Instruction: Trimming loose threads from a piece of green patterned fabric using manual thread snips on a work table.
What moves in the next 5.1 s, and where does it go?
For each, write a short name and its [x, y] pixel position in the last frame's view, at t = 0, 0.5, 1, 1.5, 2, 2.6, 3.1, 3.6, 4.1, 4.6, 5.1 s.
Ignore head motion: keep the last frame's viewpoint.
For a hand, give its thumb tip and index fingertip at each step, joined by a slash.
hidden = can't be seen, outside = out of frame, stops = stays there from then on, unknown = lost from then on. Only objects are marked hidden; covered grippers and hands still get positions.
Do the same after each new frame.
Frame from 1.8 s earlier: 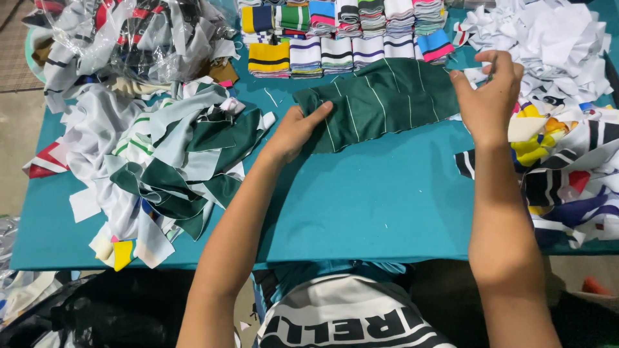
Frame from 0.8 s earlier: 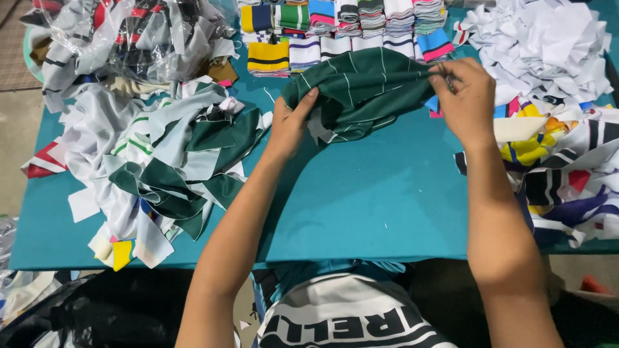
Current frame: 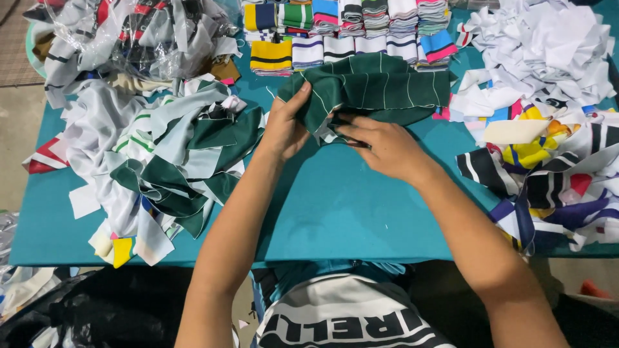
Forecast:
green fabric piece with thin white stripes: [366, 89] [368, 92] [325, 94] [361, 114] [364, 112] [348, 93] [349, 98] [374, 103] [377, 103] [375, 103] [369, 104]
thread snips: [354, 141] [387, 124] [402, 117] [465, 95] [458, 96] [433, 88] [374, 118] [469, 73] [472, 74] [386, 129] [403, 116]
blue and pink striped fabric scrap: [443, 111] [443, 111] [443, 111] [455, 106] [468, 110] [484, 115] stops
left hand: [312, 82]/[314, 85] [311, 77]/[309, 81] [232, 80]/[229, 97] [329, 109]/[326, 115] [335, 104]/[344, 98] [294, 74]/[295, 76] [303, 76]/[304, 84] [331, 106]/[331, 104] [329, 103]/[321, 68] [350, 121]/[358, 111] [343, 116]/[351, 103]
right hand: [351, 141]/[335, 131] [381, 126]/[388, 128] [394, 124]/[403, 107] [461, 105]/[458, 103] [427, 97]/[435, 87] [417, 85]/[415, 78] [354, 144]/[371, 106] [465, 90]/[464, 63] [456, 91]/[462, 61] [365, 136]/[368, 109] [375, 116]/[377, 106]

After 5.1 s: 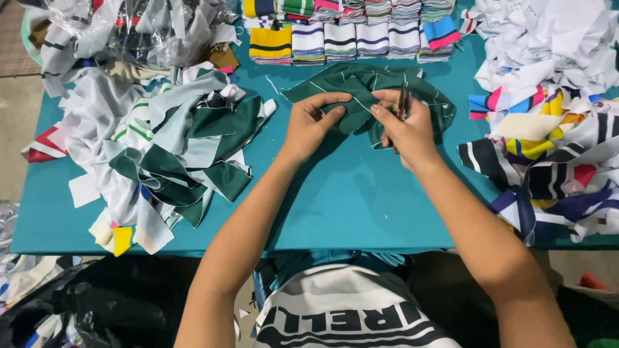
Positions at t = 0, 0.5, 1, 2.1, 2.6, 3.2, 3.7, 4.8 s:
thread snips: [402, 106] [390, 112] [417, 95] [362, 124] [367, 132] stops
left hand: [342, 107]/[350, 93] [346, 108]/[346, 84] [334, 99]/[342, 83] [340, 103]/[339, 73] [346, 114]/[349, 79] [347, 116]/[351, 81] [346, 114]/[349, 79] [350, 118]/[352, 78]
right hand: [374, 106]/[376, 96] [368, 121]/[369, 91] [402, 96]/[397, 78] [362, 118]/[350, 116] [363, 118]/[354, 122] [364, 117]/[356, 123] stops

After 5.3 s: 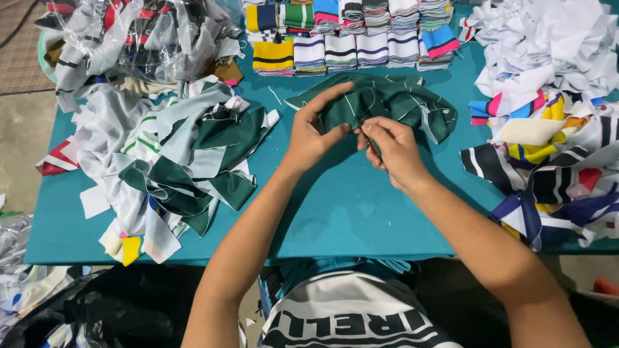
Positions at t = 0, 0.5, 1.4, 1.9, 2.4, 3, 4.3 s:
left hand: [350, 125]/[350, 84] [350, 126]/[350, 83] [355, 130]/[357, 87] [356, 131]/[356, 86] [360, 135]/[361, 89] [357, 136]/[361, 88] [360, 141]/[361, 89]

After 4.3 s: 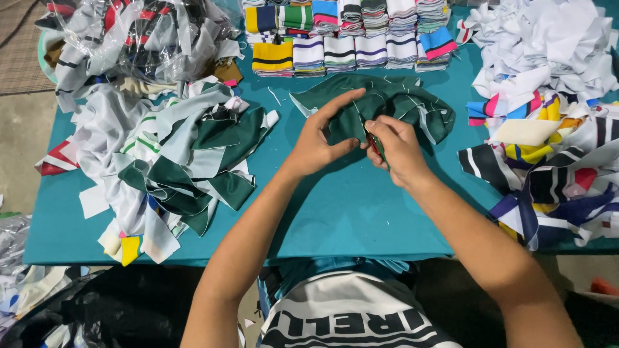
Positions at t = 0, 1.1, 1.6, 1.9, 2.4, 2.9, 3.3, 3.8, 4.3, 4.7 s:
thread snips: [373, 141] [434, 83] [441, 78] [440, 79] [442, 79] [456, 81] [391, 107] [379, 106] [371, 129] [373, 136]
left hand: [360, 142]/[361, 90] [307, 95]/[321, 79] [333, 118]/[334, 92] [312, 97]/[325, 83] [332, 109]/[333, 90] [332, 108]/[329, 77] [326, 101]/[340, 88] [342, 112]/[334, 78] [337, 108]/[336, 80] [352, 118]/[343, 76]
right hand: [368, 123]/[368, 137] [421, 94]/[415, 77] [415, 82]/[416, 77] [422, 78]/[421, 77] [419, 75]/[420, 75] [422, 82]/[447, 59] [380, 111]/[380, 105] [384, 106]/[380, 101] [371, 116]/[362, 117] [368, 119]/[358, 119]

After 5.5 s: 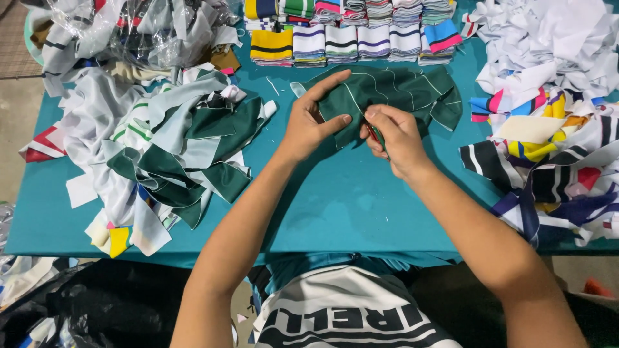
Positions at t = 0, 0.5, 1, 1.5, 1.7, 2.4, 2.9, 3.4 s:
left hand: [352, 117]/[345, 70] [351, 119]/[347, 69] [354, 119]/[349, 70] [354, 120]/[349, 71] [354, 122]/[349, 71] [356, 125]/[352, 73] [354, 124]/[351, 72] [357, 126]/[356, 77]

